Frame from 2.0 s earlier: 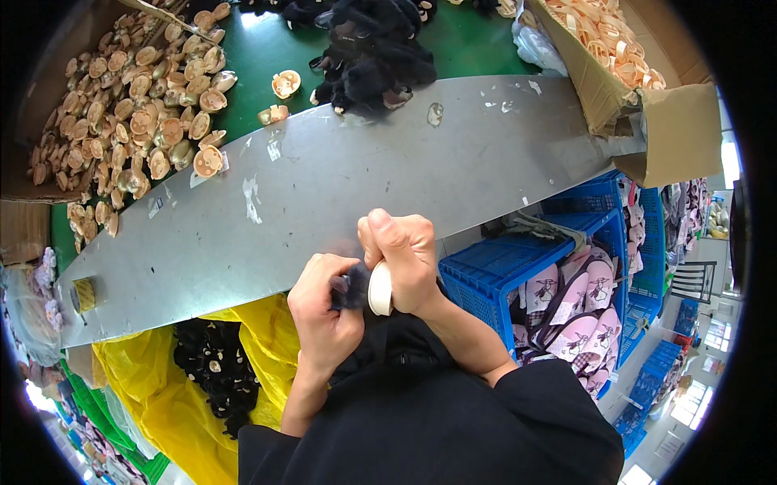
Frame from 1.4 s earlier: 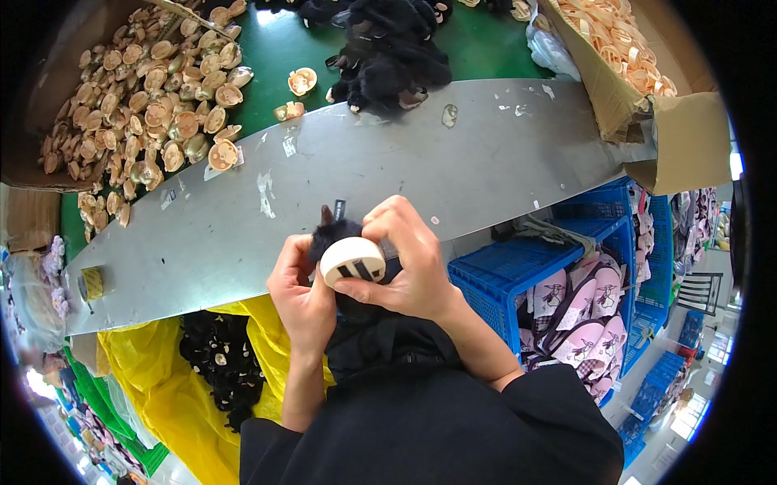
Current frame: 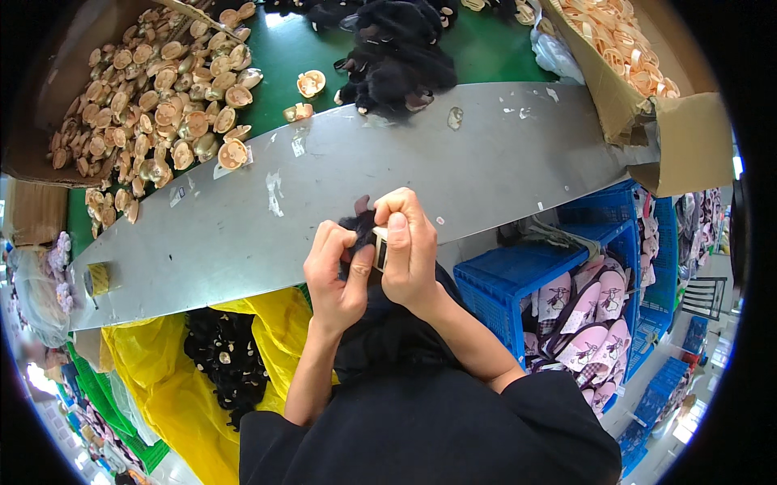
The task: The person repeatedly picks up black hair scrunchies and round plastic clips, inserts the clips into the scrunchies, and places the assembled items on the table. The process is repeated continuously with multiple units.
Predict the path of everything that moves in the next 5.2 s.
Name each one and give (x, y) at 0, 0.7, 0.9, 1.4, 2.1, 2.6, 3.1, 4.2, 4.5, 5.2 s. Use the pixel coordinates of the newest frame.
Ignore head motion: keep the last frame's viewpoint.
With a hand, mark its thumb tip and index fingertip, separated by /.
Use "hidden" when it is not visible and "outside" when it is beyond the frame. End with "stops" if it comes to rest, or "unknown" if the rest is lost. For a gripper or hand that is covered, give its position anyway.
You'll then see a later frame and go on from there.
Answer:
black horned plush toy: (358, 233) (361, 226) (363, 222) (365, 226) (364, 231) (324, 229) (253, 300) hidden hidden hidden
cream slotted plastic cap: (380, 249) hidden hidden hidden (381, 242) (334, 249) hidden hidden hidden hidden
black horned plush toy: (381, 93) (381, 93) (381, 93) (381, 93) (381, 93) (381, 93) (381, 93) (387, 90) (369, 158) (333, 254)
gold domed plastic shell: (299, 113) (299, 113) (299, 113) (299, 113) (299, 113) (299, 113) (299, 113) hidden hidden (414, 248)
left hand: (371, 247)/(358, 248) (371, 241)/(360, 242) (372, 239)/(363, 240) (376, 240)/(362, 242) (371, 234)/(352, 247) (303, 229)/(299, 251) (230, 314)/(215, 308) (327, 252)/(331, 245) (346, 233)/(337, 211) (283, 242)/(318, 199)
right hand: (395, 216)/(384, 219) (386, 194)/(381, 206) (391, 187)/(383, 201) (391, 185)/(386, 193) (395, 201)/(403, 201) (345, 246)/(350, 207) (337, 240)/(339, 233) (403, 108)/(412, 90) (378, 189)/(385, 170) (410, 233)/(392, 212)

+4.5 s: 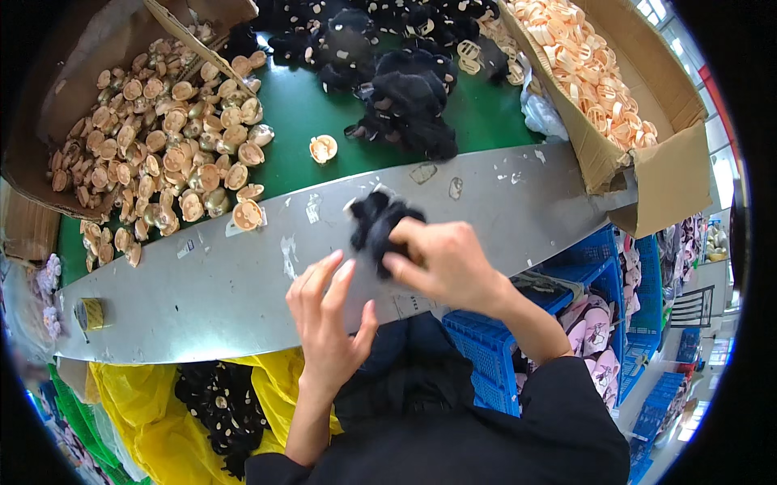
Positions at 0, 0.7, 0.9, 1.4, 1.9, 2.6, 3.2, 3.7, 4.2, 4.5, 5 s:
black horned plush toy: (384, 228) (354, 318) (352, 312) (351, 337) (354, 345) (349, 328) (376, 351) (381, 349) (368, 328) (367, 332) (389, 327)
gold domed plastic shell: hidden (426, 309) (438, 303) (411, 333) (419, 331) (380, 315) (410, 316) (403, 301) (407, 317) stops
left hand: (364, 298)/(359, 280) (314, 310)/(341, 268) (359, 320)/(343, 273) (350, 318)/(353, 298) (351, 332)/(359, 310) (354, 321)/(351, 316) (372, 347)/(371, 317) (377, 362)/(376, 314) (363, 321)/(347, 293) (372, 326)/(360, 303) (395, 323)/(384, 320)
right hand: (394, 259)/(399, 241) (423, 298)/(403, 278) (443, 296)/(421, 278) (394, 337)/(394, 310) (400, 333)/(389, 322) (364, 312)/(378, 291) (389, 332)/(389, 309) (387, 309)/(385, 296) (392, 322)/(396, 297) (379, 328)/(394, 294) (393, 290)/(405, 266)

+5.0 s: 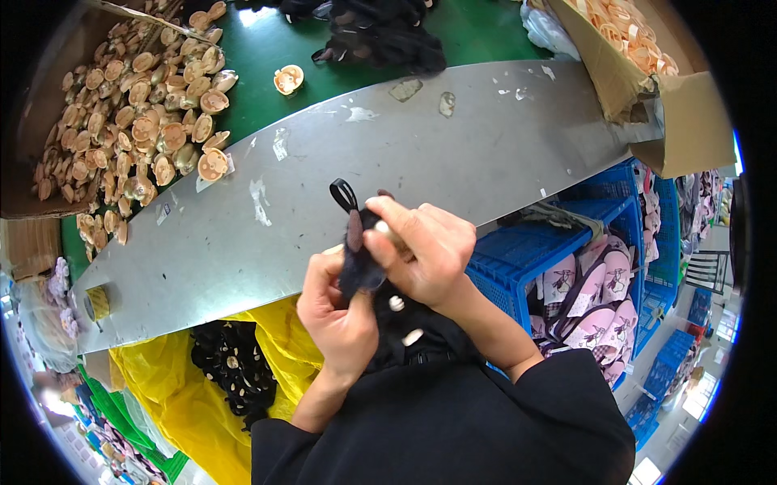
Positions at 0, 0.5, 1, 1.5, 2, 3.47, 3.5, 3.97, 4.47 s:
black horned plush toy: (370, 273) (362, 288) (378, 322) (376, 328) (388, 348) (369, 325) (369, 324) (356, 307) (361, 352)
gold domed plastic shell: (383, 269) (386, 276) (395, 332) (394, 344) hidden hidden hidden hidden hidden
left hand: (375, 269)/(361, 266) (369, 279)/(348, 261) (380, 332)/(362, 309) (369, 344)/(353, 321) (374, 335)/(368, 321) (388, 328)/(356, 336) (389, 327)/(355, 334) (381, 314)/(329, 294) (373, 341)/(321, 349)
right hand: (366, 229)/(378, 199) (382, 279)/(375, 225) (415, 355)/(387, 301) (404, 373)/(377, 313) (395, 363)/(396, 338) (379, 332)/(393, 310) (379, 332)/(392, 311) (361, 338)/(380, 304) (393, 344)/(408, 355)

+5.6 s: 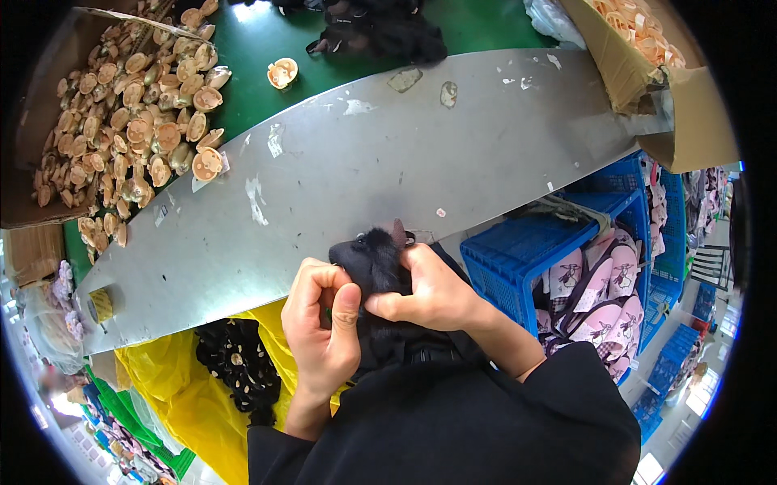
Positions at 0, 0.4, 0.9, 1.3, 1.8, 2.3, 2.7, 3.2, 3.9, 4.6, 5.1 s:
black horned plush toy: (374, 267) (381, 277) (385, 289) (392, 299) (398, 291) (329, 234) (310, 236) (346, 264) (317, 329) (350, 304) (335, 280)
cream slotted plastic cap: hidden hidden hidden hidden outside outside outside (364, 281) (362, 289) (360, 296) (351, 290)
left hand: (357, 281)/(345, 294) (361, 286)/(345, 296) (369, 284)/(351, 295) (361, 321)/(358, 263) (389, 296)/(382, 265) (307, 233)/(305, 222) (285, 233)/(293, 233) (353, 278)/(358, 252) (349, 303)/(351, 301) (383, 298)/(364, 277) (368, 292)/(318, 259)
right hand: (371, 302)/(361, 278) (381, 302)/(362, 293) (373, 311)/(361, 302) (397, 299)/(386, 320) (402, 261)/(385, 279) outside outside (368, 280)/(352, 261) (297, 308)/(283, 277) (317, 197)/(329, 228) (343, 202)/(362, 265)

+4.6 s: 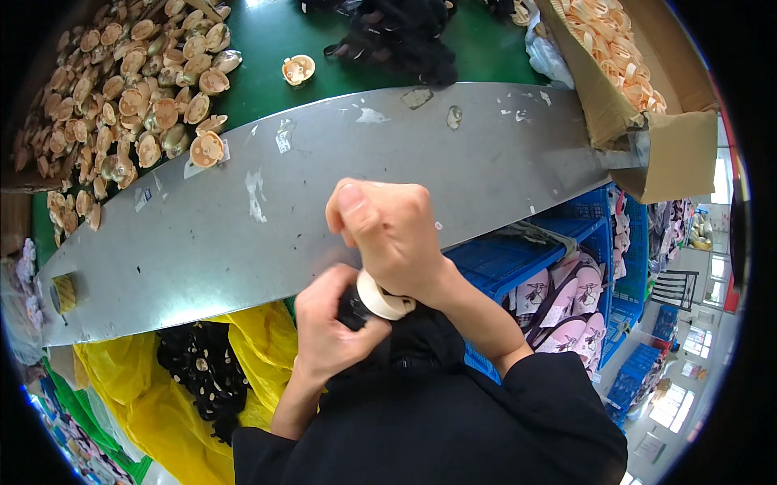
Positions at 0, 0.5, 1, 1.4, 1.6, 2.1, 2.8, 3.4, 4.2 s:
black horned plush toy: (352, 308) (342, 283) (342, 263) (347, 267) (337, 246) (349, 240) (347, 262) (326, 263) (356, 285)
cream slotted plastic cap: (384, 297) (379, 291) (380, 270) (391, 260) (381, 261) (375, 270) (369, 281) (325, 282) (362, 310)
left hand: (385, 304)/(367, 282) (372, 297)/(327, 260) (348, 276)/(346, 262) (353, 299)/(346, 290) (350, 280)/(332, 278) (361, 268)/(356, 262) (378, 290)/(344, 274) (344, 292)/(313, 275) (374, 321)/(347, 294)
right hand: (347, 195)/(344, 229) (378, 203)/(377, 268) (355, 269)/(378, 254) (340, 243)/(392, 249) (340, 231)/(382, 253) (376, 214)/(360, 223) (369, 226)/(366, 235) (327, 293)/(326, 231) (354, 294)/(370, 273)

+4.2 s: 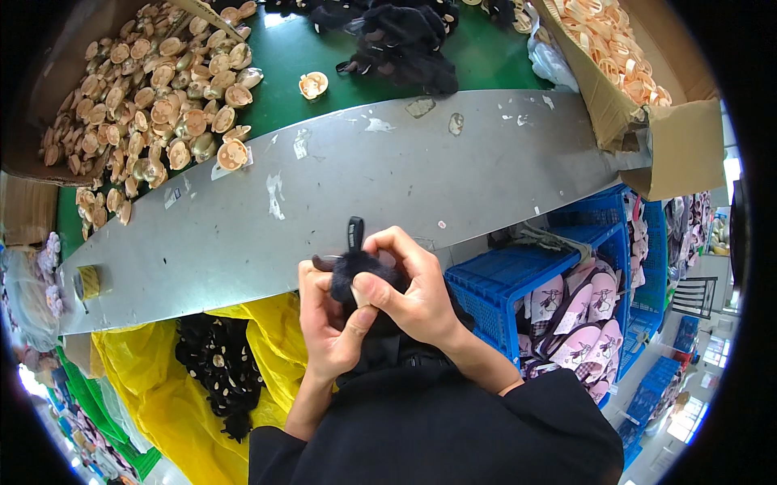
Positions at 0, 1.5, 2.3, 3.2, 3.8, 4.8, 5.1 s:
black horned plush toy: (358, 274) (170, 379) hidden hidden hidden hidden hidden
gold domed plastic shell: (313, 85) (309, 87) hidden (397, 256) (405, 263) (394, 257) (391, 264)
black horned plush toy: hidden hidden (332, 49) (334, 271) (344, 291) (347, 292) (343, 303)
left hand: (374, 307)/(351, 283) (178, 395)/(165, 388) (282, 292)/(283, 292) (344, 276)/(334, 239) (295, 267)/(322, 252) (331, 299)/(325, 258) (305, 292)/(320, 259)
right hand: (355, 281)/(371, 264) (302, 93)/(311, 77) (340, 65)/(350, 60) (358, 266)/(369, 257) (365, 263)/(370, 271) (354, 260)/(364, 270) (356, 267)/(363, 280)

